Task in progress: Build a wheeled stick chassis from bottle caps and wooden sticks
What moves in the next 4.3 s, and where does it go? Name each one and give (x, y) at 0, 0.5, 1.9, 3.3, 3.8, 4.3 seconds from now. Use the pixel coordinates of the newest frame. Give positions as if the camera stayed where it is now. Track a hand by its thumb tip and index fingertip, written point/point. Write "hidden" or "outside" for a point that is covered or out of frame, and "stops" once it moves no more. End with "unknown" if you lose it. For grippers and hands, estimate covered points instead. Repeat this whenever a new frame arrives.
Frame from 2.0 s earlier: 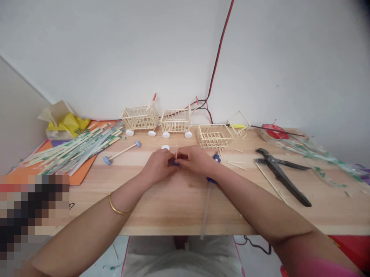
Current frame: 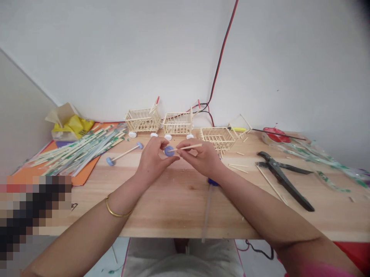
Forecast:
wooden axle stick: (188, 147) (192, 137) (193, 140) (190, 140) (190, 144) (172, 142)
left hand: (178, 155)/(169, 146) (179, 155)/(173, 142) (177, 155)/(174, 143) (180, 159)/(180, 144) (181, 158)/(180, 146) (176, 156)/(174, 148)
right hand: (180, 150)/(178, 151) (187, 139)/(186, 140) (185, 143)/(186, 146) (181, 151)/(178, 146) (181, 152)/(179, 147) (184, 151)/(181, 145)

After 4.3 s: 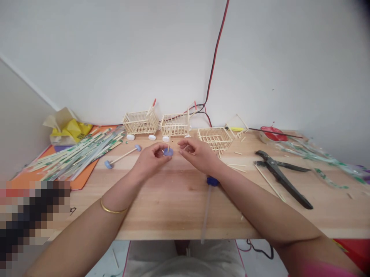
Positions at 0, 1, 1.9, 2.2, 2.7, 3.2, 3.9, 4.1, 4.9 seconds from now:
blue bottle cap: (168, 152) (175, 162) (175, 165) (178, 159) (178, 161) (178, 160) (175, 163) stops
wooden axle stick: (169, 144) (177, 153) (180, 150) (183, 152) (181, 154) stops
white bottle cap: hidden (166, 150) (166, 150) (165, 153) (165, 153) (167, 149) (163, 143) (162, 142) (156, 147)
blue hot glue gun: (213, 180) (213, 180) (213, 180) (213, 180) (213, 180) (213, 180) (213, 180) (213, 180) (202, 166)
left hand: (173, 158)/(171, 149) (177, 167)/(174, 164) (182, 172)/(173, 165) (168, 160)/(164, 154) (166, 155)/(165, 153) (169, 151)/(168, 147) (168, 148)/(163, 140) (167, 147)/(162, 139) (153, 151)/(165, 142)
right hand: (181, 152)/(178, 147) (176, 167)/(176, 165) (176, 168)/(175, 163) (180, 161)/(178, 153) (180, 163)/(175, 155) (180, 164)/(176, 157) (196, 152)/(192, 138) (216, 158)/(219, 157) unknown

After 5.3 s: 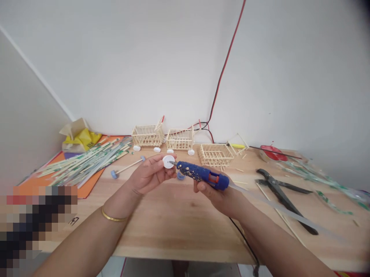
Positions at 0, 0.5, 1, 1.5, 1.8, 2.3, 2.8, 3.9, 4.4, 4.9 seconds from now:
white bottle cap: (169, 162) (171, 163) (171, 164) (172, 164) (172, 164) (172, 164) (172, 163) (180, 174) (188, 185) (209, 162)
blue hot glue gun: (202, 175) (202, 175) (201, 176) (202, 175) (202, 175) (202, 176) (200, 177) (229, 203) stops
left hand: (165, 163)/(175, 158) (167, 166)/(175, 157) (168, 167)/(175, 158) (168, 167)/(175, 158) (169, 167)/(176, 159) (169, 167)/(176, 158) (170, 166)/(174, 156) (181, 183)/(182, 166) (186, 196)/(189, 174) (187, 170)/(191, 166)
right hand: (196, 183)/(199, 188) (195, 185)/(200, 188) (193, 184)/(201, 187) (193, 184)/(197, 183) (194, 184)/(195, 181) (194, 184)/(197, 184) (193, 186)/(199, 187) (217, 189)/(208, 183) (197, 186)/(182, 180) (206, 172)/(209, 158)

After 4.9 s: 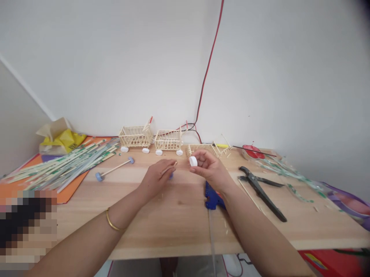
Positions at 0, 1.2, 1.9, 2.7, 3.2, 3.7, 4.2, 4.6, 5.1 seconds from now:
blue bottle cap: (171, 175) (148, 165) stops
wooden axle stick: (174, 165) (183, 162) (184, 164) (183, 166) (181, 166) hidden hidden hidden hidden
white bottle cap: (193, 161) (192, 165) (191, 166) (187, 167) (184, 167) stops
left hand: (174, 169)/(178, 165) (179, 167)/(186, 169) (179, 170)/(190, 172) (178, 168)/(184, 169) (173, 169)/(182, 169) stops
right hand: (191, 170)/(194, 157) (193, 171)/(189, 162) (191, 173)/(189, 162) (184, 175)/(186, 166) (181, 175)/(182, 169) stops

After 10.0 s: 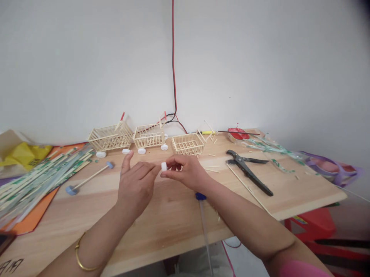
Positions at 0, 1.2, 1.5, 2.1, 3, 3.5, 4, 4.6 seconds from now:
blue bottle cap: hidden hidden hidden hidden (123, 172) (124, 173) (140, 177) (158, 182)
left hand: (153, 171)/(162, 170) (154, 171)/(161, 169) (154, 170)/(161, 170) (154, 171)/(162, 171) (156, 171)/(162, 172) (156, 171)/(162, 171) (157, 170)/(162, 171) (161, 170)/(162, 168)
right hand: (161, 175)/(163, 171) (162, 177)/(165, 165) (162, 176)/(166, 167) (161, 175)/(166, 170) (160, 175)/(165, 171) (161, 174)/(165, 170) (163, 173)/(164, 166) (160, 174)/(156, 162)

